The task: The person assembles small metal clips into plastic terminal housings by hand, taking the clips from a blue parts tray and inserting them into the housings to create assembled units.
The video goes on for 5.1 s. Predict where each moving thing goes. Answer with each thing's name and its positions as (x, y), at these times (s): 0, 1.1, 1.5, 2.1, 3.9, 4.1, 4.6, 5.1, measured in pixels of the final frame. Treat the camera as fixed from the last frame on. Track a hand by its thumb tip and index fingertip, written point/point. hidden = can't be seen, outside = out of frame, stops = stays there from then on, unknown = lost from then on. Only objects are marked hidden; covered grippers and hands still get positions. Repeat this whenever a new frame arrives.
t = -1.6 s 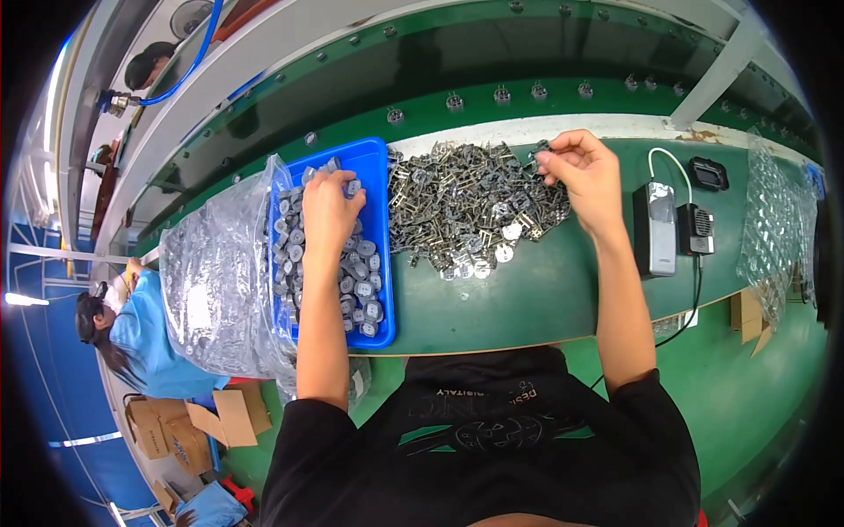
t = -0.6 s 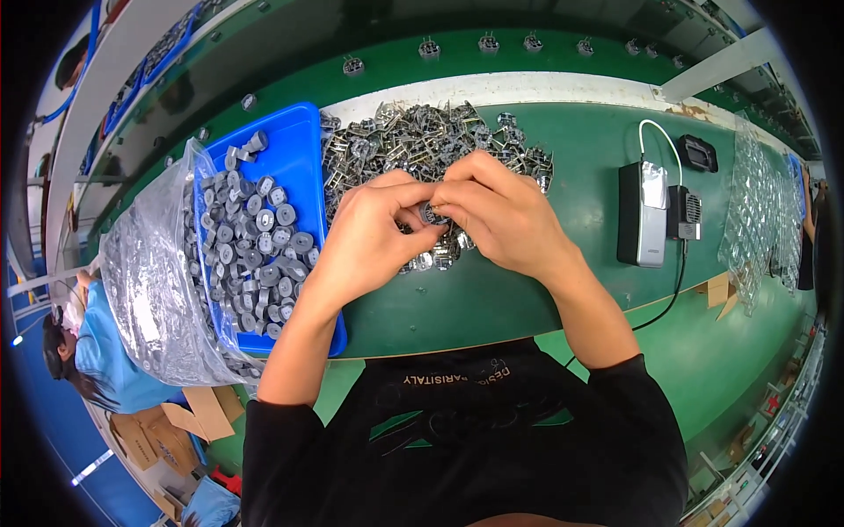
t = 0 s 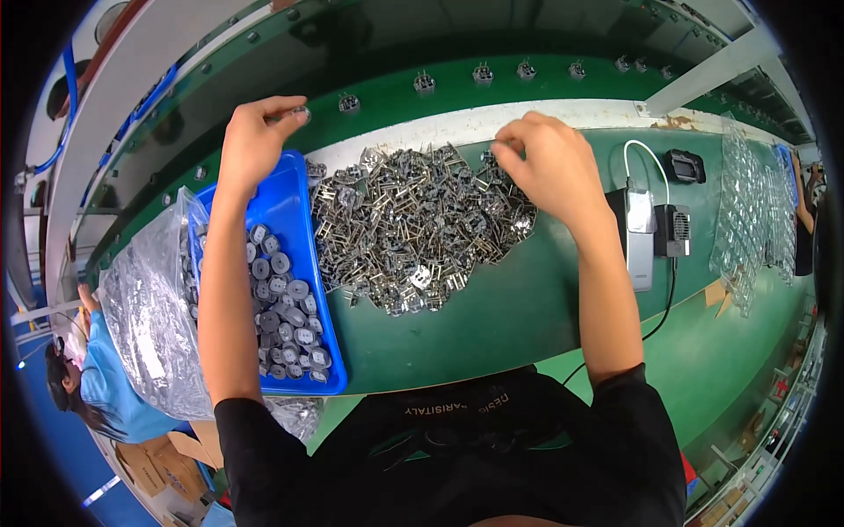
gray plastic housing: (301, 113) (390, 85) stops
gray plastic housing: hidden (281, 151) (366, 216) (396, 233) (320, 107) stops
gray plastic housing: hidden hidden hidden hidden (278, 124) (369, 194) (419, 231) (284, 113)
pronged metal clip: hidden (508, 175) (445, 216) (422, 221) hidden hidden hidden hidden
pronged metal clip: hidden hidden hidden hidden (471, 185) (433, 210) hidden hidden
left hand: (299, 119)/(298, 105) (296, 153)/(277, 139) (377, 224)/(382, 191) (409, 255)/(407, 211) (289, 140)/(286, 126) (374, 210)/(368, 164) (424, 246)/(424, 210) (283, 111)/(281, 105)
right hand: (509, 142)/(505, 138) (511, 179)/(509, 169) (449, 214)/(454, 200) (437, 217)/(440, 208) (480, 196)/(479, 180) (444, 219)/(445, 203) (437, 227)/(429, 217) (465, 138)/(464, 126)

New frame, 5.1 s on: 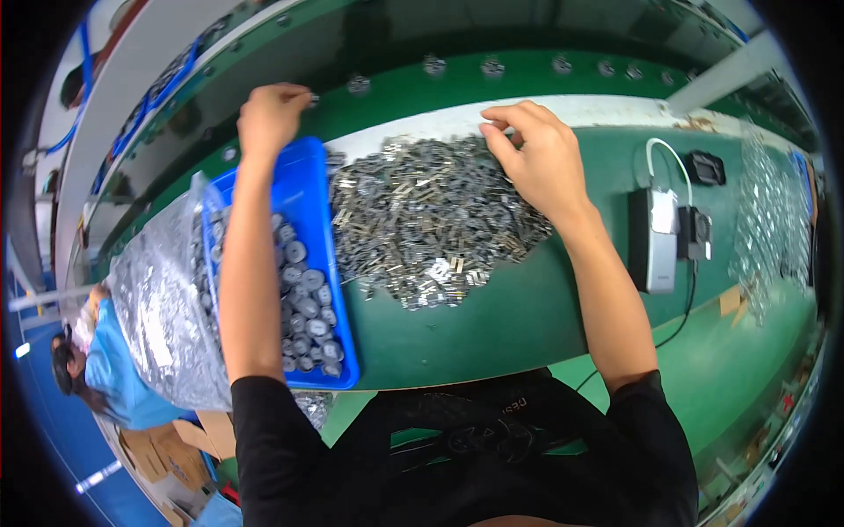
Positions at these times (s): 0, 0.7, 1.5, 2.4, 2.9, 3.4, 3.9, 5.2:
gray plastic housing: (313, 99) (347, 93) stops
gray plastic housing: hidden hidden (413, 234) (313, 87) (325, 80) (381, 58) stops
gray plastic housing: hidden hidden (373, 257) hidden hidden (309, 115) (430, 206) (283, 124)
pronged metal clip: hidden (508, 141) (448, 226) hidden hidden hidden hidden hidden
pronged metal clip: hidden hidden hidden hidden hidden (552, 173) (455, 203) hidden
left hand: (312, 96)/(310, 91) (302, 235)/(270, 244) (407, 263)/(409, 216) (309, 84)/(312, 84) (321, 80)/(322, 82) (317, 125)/(318, 102) (436, 234)/(428, 199) (275, 119)/(277, 115)
right hand: (496, 130)/(496, 118) (526, 143)/(513, 125) (457, 228)/(452, 212) (564, 170)/(558, 159) (549, 181)/(551, 179) (556, 176)/(561, 168) (467, 215)/(465, 195) (568, 207)/(566, 187)

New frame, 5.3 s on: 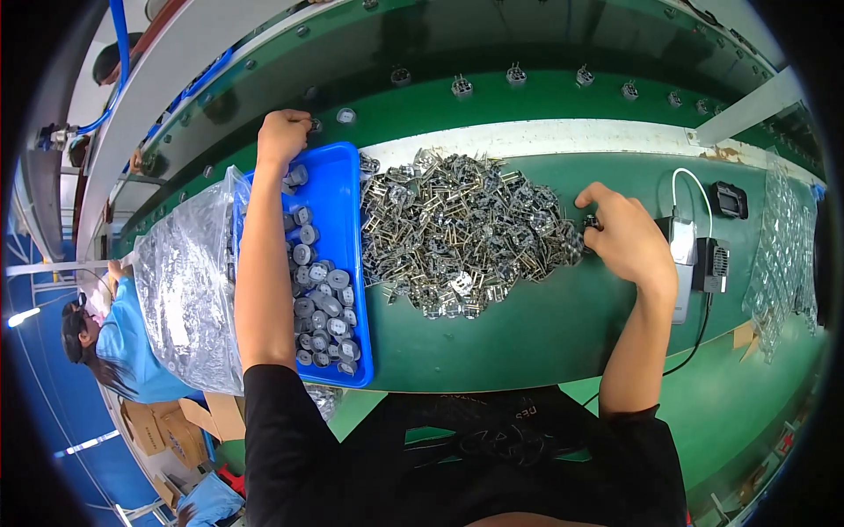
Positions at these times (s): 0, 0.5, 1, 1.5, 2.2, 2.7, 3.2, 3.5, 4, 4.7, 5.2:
gray plastic housing: (315, 126) (355, 113) (448, 93) stops
gray plastic housing: (346, 116) (363, 110) (464, 204) (490, 216) (490, 220) (494, 226) (312, 114) (329, 115) (341, 112) (379, 104) (379, 104)
gray plastic housing: hidden hidden (350, 81) (350, 81) (350, 81) (350, 81) (350, 81) (350, 81) (417, 124) (525, 212) (508, 198)
pronged metal clip: hidden hidden (576, 203) (507, 206) (505, 219) hidden hidden hidden hidden hidden hidden
left hand: (310, 121)/(311, 115) (359, 125)/(362, 101) (464, 225)/(470, 185) (483, 239)/(495, 196) (485, 245)/(496, 199) (496, 248)/(502, 205) (315, 111)/(314, 104) (320, 106)/(319, 98) (391, 65)/(377, 54) (502, 233)/(508, 195) (500, 214)/(509, 186)
right hand: (595, 232)/(591, 210) (594, 206)/(580, 176) (594, 193)/(587, 182) (520, 222)/(510, 205) (512, 229)/(514, 212) (501, 223)/(503, 206) (600, 201)/(587, 187) (596, 216)/(583, 206) (578, 185)/(573, 175) (524, 213)/(515, 182) (526, 212)/(511, 184)

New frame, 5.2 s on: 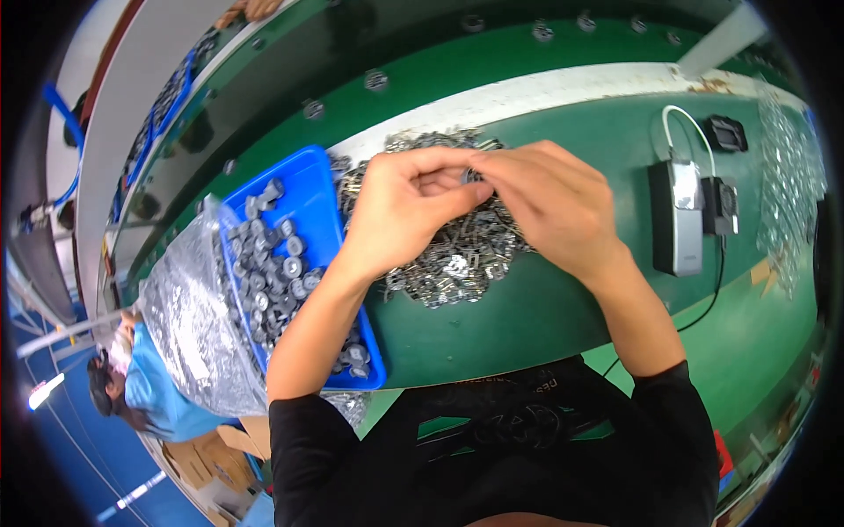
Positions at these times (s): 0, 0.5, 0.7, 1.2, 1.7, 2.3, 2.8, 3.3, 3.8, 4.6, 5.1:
gray plastic housing: (471, 177) (268, 123) (272, 132) (404, 60) stops
gray plastic housing: hidden hidden hidden hidden (308, 226) (409, 216) (478, 250) (471, 236) (469, 233) (586, 20) (586, 20)
gray plastic housing: hidden hidden hidden hidden hidden (374, 246) (430, 271) (426, 260) (421, 255) (361, 214) (363, 214)
pronged metal clip: hidden hidden hidden (553, 154) (538, 145) (505, 140) (453, 181) (453, 234) hidden hidden hidden
left hand: (478, 190)/(483, 159) (261, 120)/(261, 115) (265, 127)/(262, 125) (295, 228)/(276, 217) (310, 234)/(295, 213) (403, 237)/(395, 198) (457, 281)/(460, 227) (456, 264)/(445, 222) (451, 259)/(425, 225) (345, 222)/(350, 188) (331, 218)/(353, 182)
right hand: (504, 183)/(479, 158) (555, 127)/(548, 117) (552, 138)/(542, 128) (557, 165)/(542, 147) (543, 143)/(539, 124) (530, 160)/(508, 144) (472, 202)/(459, 174) (463, 238)/(452, 224) (448, 239)/(445, 220) (545, 18)/(550, 7) (491, 135)/(485, 124)

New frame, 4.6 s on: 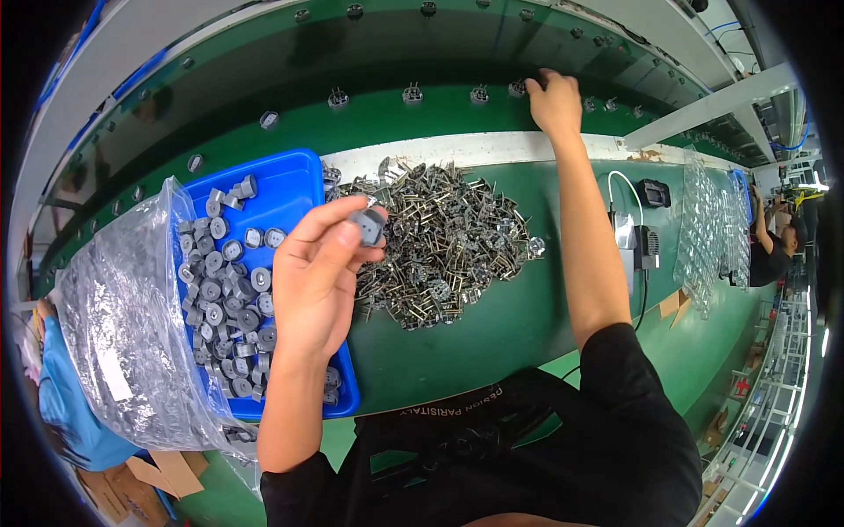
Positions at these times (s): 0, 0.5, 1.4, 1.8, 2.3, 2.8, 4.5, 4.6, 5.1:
gray plastic housing: (365, 228) (361, 226) (406, 252) (294, 141) (253, 99) hidden hidden hidden (384, 66)
gray plastic housing: (269, 120) (269, 120) (269, 120) (269, 120) (269, 120) (269, 120) (390, 100) (368, 99) (424, 91)
gray plastic housing: (195, 162) (195, 162) (195, 162) (195, 162) (195, 162) hidden hidden hidden (269, 133)
pronged metal clip: hidden hidden hidden hidden hidden hidden hidden (473, 181) (515, 163)
left hand: (350, 234)/(355, 200) (328, 228)/(351, 195) (378, 247)/(397, 218) (370, 257)/(373, 215) (253, 96)/(249, 93) (298, 94)/(279, 88) (343, 102)/(340, 96) (328, 96)/(325, 93) (275, 140)/(264, 118)
right hand: (520, 81)/(525, 72) (464, 176)/(459, 165) (432, 258)/(415, 239) (412, 273)/(393, 251) (491, 189)/(481, 177) (502, 197)/(499, 188) (489, 178)/(481, 163) (479, 184)/(472, 171) (513, 166)/(507, 148)

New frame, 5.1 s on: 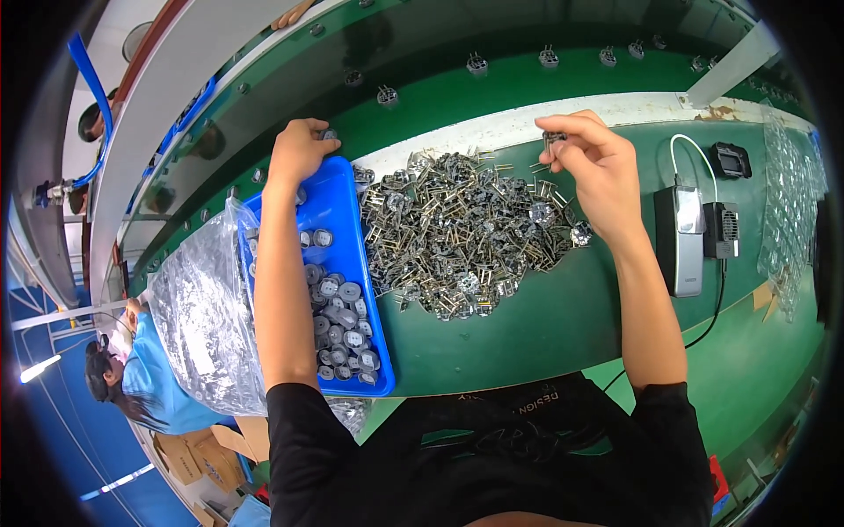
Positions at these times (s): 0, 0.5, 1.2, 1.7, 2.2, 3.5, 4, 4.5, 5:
gray plastic housing: (327, 136) (459, 189) (490, 218) (363, 115) (375, 107) stops
gray plastic housing: hidden hidden hidden hidden hidden (497, 208) (333, 119) stops
gray plastic housing: hidden hidden hidden hidden hidden (276, 166) (276, 166) (276, 166) (315, 139)
pronged metal clip: (554, 140) (515, 188) hidden hidden hidden hidden hidden hidden hidden
left hand: (333, 142)/(321, 123) (449, 210)/(461, 170) (488, 242)/(496, 192) (361, 115)/(359, 104) (299, 132)/(287, 127) (491, 229)/(502, 189) (329, 118)/(330, 109) (275, 136)/(277, 129) (321, 151)/(316, 127)
right hand: (551, 143)/(541, 123) (517, 191)/(504, 174) (495, 214)/(493, 201) (556, 147)/(557, 135) (573, 154)/(558, 142) (506, 203)/(507, 194) (518, 164)/(515, 155) (514, 171)/(512, 164) (519, 175)/(517, 165)

